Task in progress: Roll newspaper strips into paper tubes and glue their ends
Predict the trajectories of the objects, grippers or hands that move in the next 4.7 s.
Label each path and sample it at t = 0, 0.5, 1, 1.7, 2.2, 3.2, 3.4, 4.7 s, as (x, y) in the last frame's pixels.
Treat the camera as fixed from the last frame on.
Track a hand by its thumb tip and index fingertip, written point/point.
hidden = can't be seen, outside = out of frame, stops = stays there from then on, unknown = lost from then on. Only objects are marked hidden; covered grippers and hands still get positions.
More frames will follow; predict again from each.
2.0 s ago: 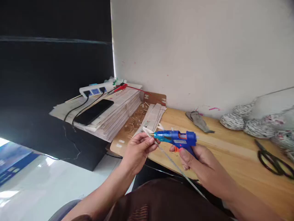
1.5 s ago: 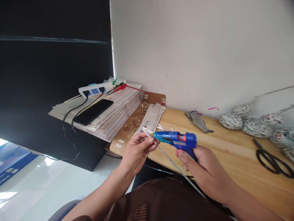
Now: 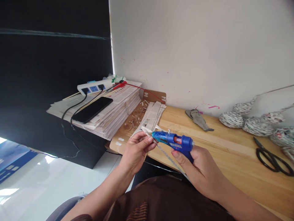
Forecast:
blue hot glue gun: (175, 142) (173, 146) (185, 130) (167, 123) (174, 124) (177, 137) (177, 135) (177, 140)
right hand: (174, 155)/(171, 153) (172, 158)/(172, 159) (174, 143)/(173, 138) (158, 135)/(157, 131) (164, 136)/(163, 130) (174, 148)/(166, 145) (177, 146)/(168, 146) (177, 154)/(178, 165)

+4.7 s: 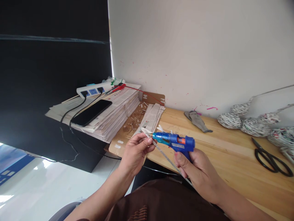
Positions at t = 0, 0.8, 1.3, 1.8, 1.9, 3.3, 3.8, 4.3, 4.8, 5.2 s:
right hand: (176, 156)/(178, 168) (176, 156)/(168, 148) (176, 157)/(172, 158) unknown

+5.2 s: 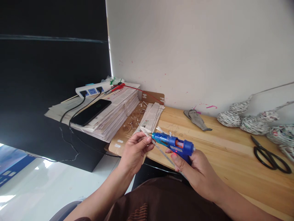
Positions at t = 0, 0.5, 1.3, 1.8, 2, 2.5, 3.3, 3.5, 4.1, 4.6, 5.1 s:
right hand: (172, 156)/(167, 153) (172, 157)/(168, 157) (173, 157)/(168, 156) (173, 157)/(169, 158) (172, 158)/(171, 162) (171, 157)/(166, 155) (172, 159)/(166, 155) (171, 159)/(166, 157) (172, 159)/(170, 161) (174, 157)/(173, 160) (177, 153)/(171, 156)

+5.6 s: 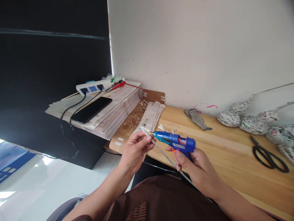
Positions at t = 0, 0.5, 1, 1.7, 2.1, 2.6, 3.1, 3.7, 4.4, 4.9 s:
blue hot glue gun: (177, 142) (177, 142) (177, 141) (176, 141) (177, 143) (175, 140) (144, 125) (141, 121) stops
rolled newspaper tube: (173, 164) (173, 163) (173, 162) (173, 163) (172, 163) (172, 163) (159, 161) (152, 158) (156, 160) (152, 159)
pile of newspaper strips: (151, 118) (151, 118) (151, 118) (151, 118) (151, 118) (151, 118) (151, 118) (151, 118) (151, 118) (151, 124)
left hand: (151, 138)/(147, 135) (151, 138)/(147, 137) (152, 138)/(148, 136) (152, 138)/(148, 136) (151, 138)/(147, 136) (150, 138)/(146, 136) (137, 140)/(134, 138) (129, 140)/(126, 139) (134, 141)/(130, 139) (129, 140)/(125, 138)
right hand: (176, 153)/(170, 155) (175, 153)/(169, 155) (175, 153)/(174, 161) (175, 154)/(173, 162) (174, 156)/(174, 161) (172, 150)/(174, 151) (145, 121)/(144, 129) (140, 119)/(136, 121) (136, 129)/(136, 128) (136, 137)/(139, 131)

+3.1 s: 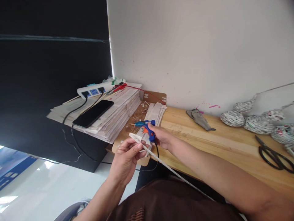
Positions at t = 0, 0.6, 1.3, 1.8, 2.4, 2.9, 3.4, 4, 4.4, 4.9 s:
blue hot glue gun: (147, 127) (143, 122) stops
rolled newspaper tube: (165, 165) (157, 162) (161, 164) (157, 162) (159, 163) (159, 162) (162, 162) stops
pile of newspaper strips: (154, 117) (154, 117) (154, 117) (154, 126) (160, 130) (163, 130) (167, 131) (168, 134) (170, 135) (172, 136)
left hand: (142, 144)/(138, 142) (133, 144)/(130, 143) (138, 145)/(134, 142) (133, 144)/(129, 142) (136, 143)/(132, 141) (136, 143)/(133, 141) (141, 142)/(137, 141) stops
right hand: (148, 123)/(147, 132) (142, 121)/(139, 124) (138, 132)/(139, 131) (139, 140)/(141, 134) (149, 139)/(147, 132) (150, 136)/(151, 129) (151, 132)/(152, 123) (154, 123)/(155, 119) (155, 125)/(158, 124) (156, 123)/(155, 119)

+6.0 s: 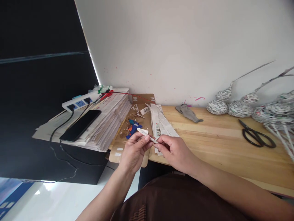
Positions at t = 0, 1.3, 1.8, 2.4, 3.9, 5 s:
rolled newspaper tube: (161, 146) (166, 142) (189, 162) (167, 147) (189, 167) (180, 164)
left hand: (149, 137)/(145, 136) (155, 133)/(153, 132) (155, 135)/(154, 137) (156, 137)/(154, 140) (158, 138)/(158, 139) (147, 139)/(148, 138)
right hand: (156, 145)/(159, 150) (164, 138)/(163, 150) (166, 142)/(168, 156) (166, 145)/(163, 156) (170, 148)/(167, 160) (161, 147)/(161, 161)

